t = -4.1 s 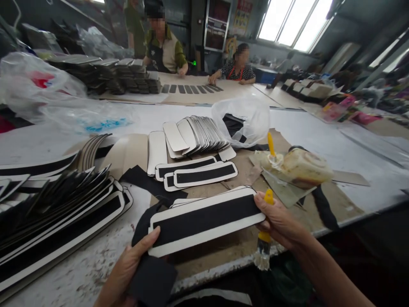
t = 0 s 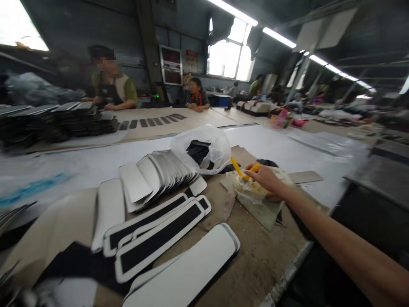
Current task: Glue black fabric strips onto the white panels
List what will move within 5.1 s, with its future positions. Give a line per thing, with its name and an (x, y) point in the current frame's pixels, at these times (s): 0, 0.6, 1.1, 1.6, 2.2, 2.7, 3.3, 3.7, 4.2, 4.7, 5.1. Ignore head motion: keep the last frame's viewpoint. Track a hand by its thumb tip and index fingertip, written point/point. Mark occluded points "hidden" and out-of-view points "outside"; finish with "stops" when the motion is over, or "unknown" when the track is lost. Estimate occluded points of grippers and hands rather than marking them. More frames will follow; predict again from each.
yellow-handled glue brush: (253, 171) (244, 206) (229, 262) (179, 295) (224, 263) (239, 254) outside outside outside outside outside

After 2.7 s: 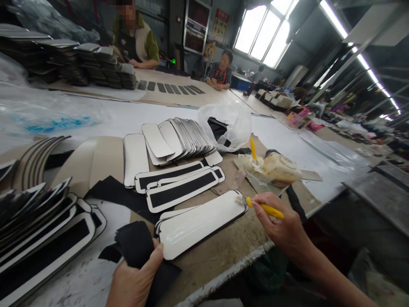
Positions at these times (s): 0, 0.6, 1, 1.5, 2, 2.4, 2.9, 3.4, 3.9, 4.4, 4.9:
yellow-handled glue brush: (259, 206) (242, 239) (209, 280) (220, 285) (240, 272) (211, 305) (225, 280) (225, 279) (219, 275) (209, 220) (197, 215)
bundle of black fabric strips: (139, 252) (131, 291) (145, 301) (160, 297) outside (149, 292) (114, 305) (136, 298) (154, 286) (131, 252) (136, 242)
black fabric strip: hidden hidden hidden hidden hidden outside (183, 293) outside (211, 306) (208, 240) (202, 232)
left hand: (164, 239)/(158, 244) (139, 264)/(155, 274) (179, 280)/(173, 280) (201, 295)/(188, 280) (158, 281)/(185, 272) (149, 273)/(172, 262) (136, 269)/(143, 264) (157, 275)/(154, 260) (183, 278)/(182, 278) (155, 242)/(153, 240) (162, 235)/(158, 240)
right hand: (255, 206)/(253, 205) (230, 239)/(225, 249) (181, 290)/(177, 297) outside (233, 275)/(225, 265) outside (218, 284)/(218, 294) (210, 285)/(207, 275) (199, 280)/(203, 293) (191, 229)/(202, 240) (185, 222)/(196, 229)

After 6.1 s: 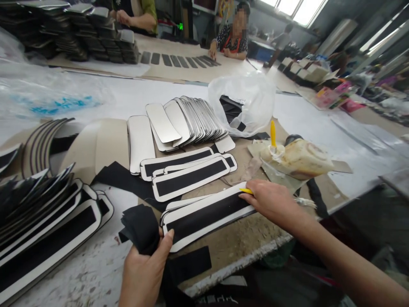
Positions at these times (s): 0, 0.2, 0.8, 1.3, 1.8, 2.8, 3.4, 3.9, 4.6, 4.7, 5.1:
yellow-handled glue brush: (272, 196) (270, 194) (262, 189) (266, 194) (279, 210) (288, 249) (286, 245) (282, 243) (287, 244) (287, 243) (285, 241)
bundle of black fabric strips: (143, 232) (143, 231) hidden hidden (120, 270) (129, 285) (130, 282) (125, 278) (129, 269) (130, 267) (133, 263)
white panel: (210, 215) (210, 215) (210, 214) (205, 225) (213, 240) (226, 257) (216, 254) (215, 251) (220, 254) (220, 253) (216, 252)
black fabric strip: (210, 215) (208, 216) (208, 215) (202, 224) (209, 235) (226, 249) (215, 248) (214, 247) (220, 250) (220, 250) (215, 249)
right hand: (243, 193)/(251, 195) (241, 192)/(249, 193) (253, 187)/(252, 186) (256, 191)/(256, 199) (261, 209)/(265, 218) (264, 226)/(267, 230) (262, 225)/(260, 228) (259, 228)/(259, 231) (266, 224)/(260, 226) (264, 223)/(260, 227) (263, 222)/(259, 226)

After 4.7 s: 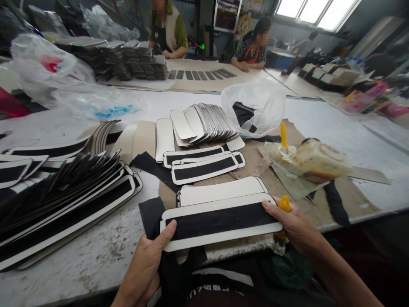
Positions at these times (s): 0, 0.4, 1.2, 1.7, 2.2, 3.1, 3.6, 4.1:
yellow-handled glue brush: (282, 222) (282, 221) (277, 219) (272, 209) (261, 169) (246, 139) (229, 183) (239, 193)
bundle of black fabric strips: (153, 220) (155, 219) (148, 224) (150, 213) (142, 189) (147, 167) (158, 206) (161, 203)
white panel: (221, 222) (217, 222) (223, 215) (215, 207) (203, 175) (201, 164) stops
black fabric strip: (221, 222) (217, 222) (223, 215) (215, 207) (203, 175) (201, 164) stops
left hand: (178, 222)/(176, 213) (179, 221)/(177, 213) (166, 214)/(171, 221) (166, 207)/(162, 226) (156, 181)/(153, 187) (165, 166)/(161, 179) (178, 199)/(176, 209) (180, 203)/(179, 207)
right hand: (262, 203)/(260, 210) (261, 203)/(260, 210) (258, 203)/(261, 212) (255, 192)/(250, 200) (247, 151)/(249, 164) (239, 139)/(247, 144) (235, 169)/(229, 178) (234, 187)/(235, 192)

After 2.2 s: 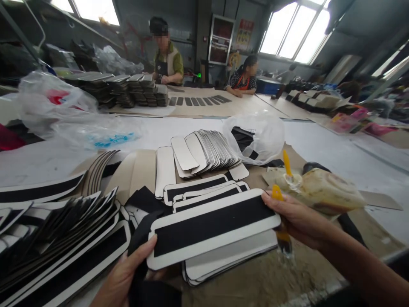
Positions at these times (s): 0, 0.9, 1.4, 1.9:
yellow-handled glue brush: (281, 220) (254, 174) (248, 241) (258, 250)
bundle of black fabric strips: (143, 252) (149, 212) (161, 268) (164, 263)
white panel: (214, 226) (207, 201) stops
black fabric strip: (214, 226) (207, 201) stops
left hand: (160, 238)/(157, 244) (169, 210)/(164, 225) (185, 257)/(182, 270) (187, 262)/(185, 265)
right hand: (262, 197)/(264, 210) (247, 173)/(255, 177) (254, 225)/(245, 231) (252, 242)/(252, 246)

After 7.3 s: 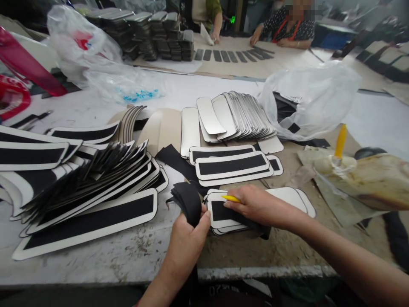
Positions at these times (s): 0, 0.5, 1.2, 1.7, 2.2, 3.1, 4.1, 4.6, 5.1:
yellow-handled glue brush: (233, 199) (234, 202) (301, 203) (295, 201) (311, 195) (342, 237) (351, 252) (353, 260) (350, 257)
bundle of black fabric strips: (188, 206) (195, 198) (185, 203) (184, 202) (183, 208) (181, 222) (187, 222) (191, 223) (193, 215)
white panel: (257, 207) (257, 207) (257, 207) (257, 207) (258, 212) (260, 220) (252, 221) (264, 234) (264, 230)
black fabric strip: (242, 217) (243, 220) (243, 210) (239, 211) (245, 214) (261, 222) (256, 225) (263, 233) (261, 228)
left hand: (211, 210)/(209, 212) (215, 206)/(210, 208) (210, 210)/(200, 213) (207, 211)/(198, 213) unknown
right hand: (225, 203)/(232, 209) (232, 210)/(238, 210) (271, 197)/(277, 200) (267, 198)/(272, 198) (301, 192)/(304, 199) (310, 213)/(315, 224) (318, 225)/(320, 236) (336, 227)/(317, 221) (343, 217)/(328, 235)

